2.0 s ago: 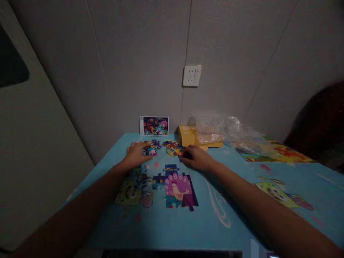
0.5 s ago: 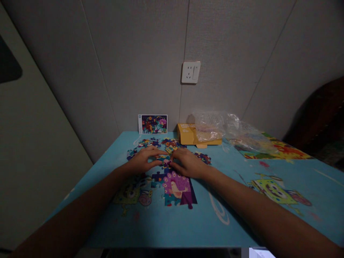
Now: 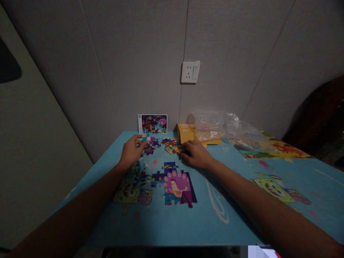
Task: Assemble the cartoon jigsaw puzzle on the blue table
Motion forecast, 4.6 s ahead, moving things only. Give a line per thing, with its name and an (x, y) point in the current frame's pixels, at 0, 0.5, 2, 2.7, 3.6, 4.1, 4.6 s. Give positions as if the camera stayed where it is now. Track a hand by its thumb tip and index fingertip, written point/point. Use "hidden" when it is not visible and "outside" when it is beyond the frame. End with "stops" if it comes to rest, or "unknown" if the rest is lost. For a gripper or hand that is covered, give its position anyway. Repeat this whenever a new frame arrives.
dark blue puzzle piece: hidden hidden (178, 151) (171, 160) stops
left hand: (146, 141)/(144, 137) (146, 147)/(143, 144) (158, 156)/(161, 141) (153, 149)/(147, 140) (151, 151)/(148, 142) (144, 148)/(141, 141) (147, 145)/(145, 141)
right hand: (181, 153)/(182, 149) (179, 158)/(181, 151) (180, 152)/(178, 149) (175, 157)/(172, 151) (186, 156)/(179, 149) (183, 152)/(181, 148) (185, 151)/(186, 147)

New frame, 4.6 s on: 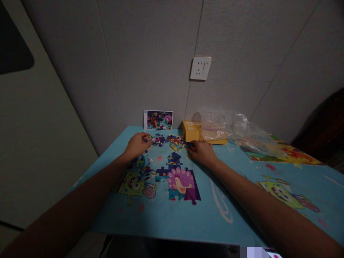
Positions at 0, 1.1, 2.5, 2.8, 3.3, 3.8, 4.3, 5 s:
left hand: (151, 141)/(150, 136) (152, 145)/(149, 138) (149, 141)/(148, 135) (143, 136)/(141, 134) (152, 144)/(156, 138) (158, 140)/(161, 137) (166, 153)/(170, 148) (162, 144)/(164, 139)
right hand: (189, 149)/(190, 145) (185, 151)/(187, 143) (184, 149)/(187, 146) (185, 150)/(187, 146) (186, 150)/(186, 148) (183, 149)/(184, 142) (176, 156)/(178, 157) (180, 150)/(183, 154)

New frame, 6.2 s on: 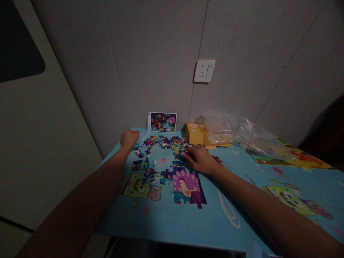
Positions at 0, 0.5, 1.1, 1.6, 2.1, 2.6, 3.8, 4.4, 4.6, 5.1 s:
purple, white and teal puzzle piece: hidden hidden hidden hidden hidden hidden (174, 149) (176, 150) (175, 149) (184, 147)
left hand: (136, 133)/(137, 137) (158, 144)/(154, 138) (153, 132)/(150, 128) (159, 144)/(155, 140) (156, 137)/(153, 135) (156, 139)/(155, 134) (163, 150)/(174, 153) (165, 151)/(173, 154) (164, 151)/(173, 154) (180, 155)/(186, 153)
right hand: (184, 155)/(187, 157) (186, 151)/(189, 155) (191, 147)/(192, 150) (189, 149)/(192, 152) (190, 149)/(190, 147) (193, 150)/(190, 141) (183, 161)/(183, 153) (188, 152)/(188, 148) (185, 154)/(183, 150) (182, 157)/(183, 149)

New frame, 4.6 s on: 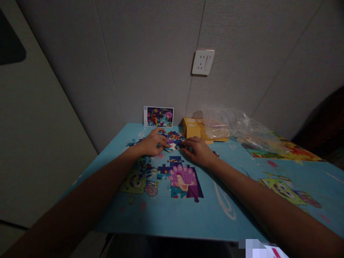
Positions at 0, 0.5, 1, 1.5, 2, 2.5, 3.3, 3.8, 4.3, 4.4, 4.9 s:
purple, white and teal puzzle piece: (173, 144) (181, 142) (185, 141) (184, 142) (184, 142) (184, 142) (183, 144) (185, 142) hidden hidden hidden
white and teal puzzle piece: hidden hidden hidden hidden hidden hidden hidden (166, 129) (178, 141) stops
left hand: (161, 146)/(171, 149) (177, 150)/(183, 148) (162, 140)/(158, 128) (162, 144)/(162, 134) (162, 141)/(163, 129) (158, 131)/(158, 128) (161, 140)/(161, 138) (163, 130)/(164, 131) (174, 143)/(175, 142) (175, 144)/(174, 143) (173, 146)/(173, 146)
right hand: (182, 149)/(180, 145) (179, 152)/(180, 144) (182, 147)/(186, 142) (181, 148)/(187, 146) (181, 148)/(186, 146) (182, 150)/(186, 146) (181, 151)/(185, 146) (185, 150)/(186, 140) (181, 149)/(180, 135) stops

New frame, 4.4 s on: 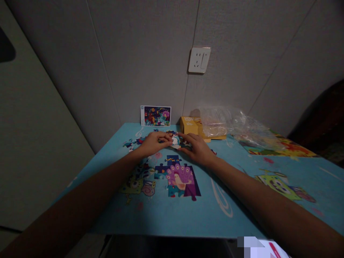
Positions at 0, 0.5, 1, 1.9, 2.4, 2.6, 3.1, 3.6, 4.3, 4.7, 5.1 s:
white and teal puzzle piece: (176, 140) (175, 143) (159, 131) hidden hidden hidden hidden hidden hidden hidden hidden
left hand: (172, 143)/(172, 142) (171, 145)/(170, 145) (156, 132)/(157, 133) (161, 142)/(162, 137) (162, 141)/(165, 138) (159, 139)/(163, 136) (163, 143)/(161, 139) (159, 135)/(157, 138) (155, 137)/(155, 138) (167, 145)/(168, 140) (162, 142)/(162, 133)
right hand: (179, 148)/(176, 134) (178, 151)/(176, 136) (186, 143)/(184, 137) (183, 149)/(183, 144) stops

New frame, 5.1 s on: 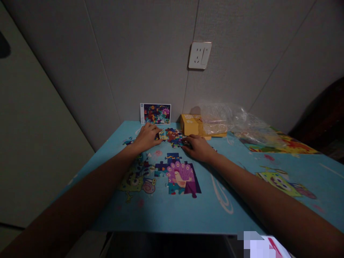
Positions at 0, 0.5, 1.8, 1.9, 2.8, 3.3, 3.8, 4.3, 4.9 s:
left hand: (162, 139)/(162, 131) (169, 139)/(165, 132) (166, 140)/(174, 128) (171, 148)/(182, 140) (150, 136)/(152, 131) (168, 145)/(172, 135) (171, 146)/(176, 140) (175, 148)/(180, 140) (177, 146)/(176, 147)
right hand: (183, 147)/(182, 142) (180, 140)/(181, 142) (181, 143)/(181, 136) (179, 144)/(179, 136) (182, 147)/(181, 141) (180, 150)/(179, 146) (183, 147)/(180, 144) (183, 147)/(178, 141) (181, 146)/(179, 139)

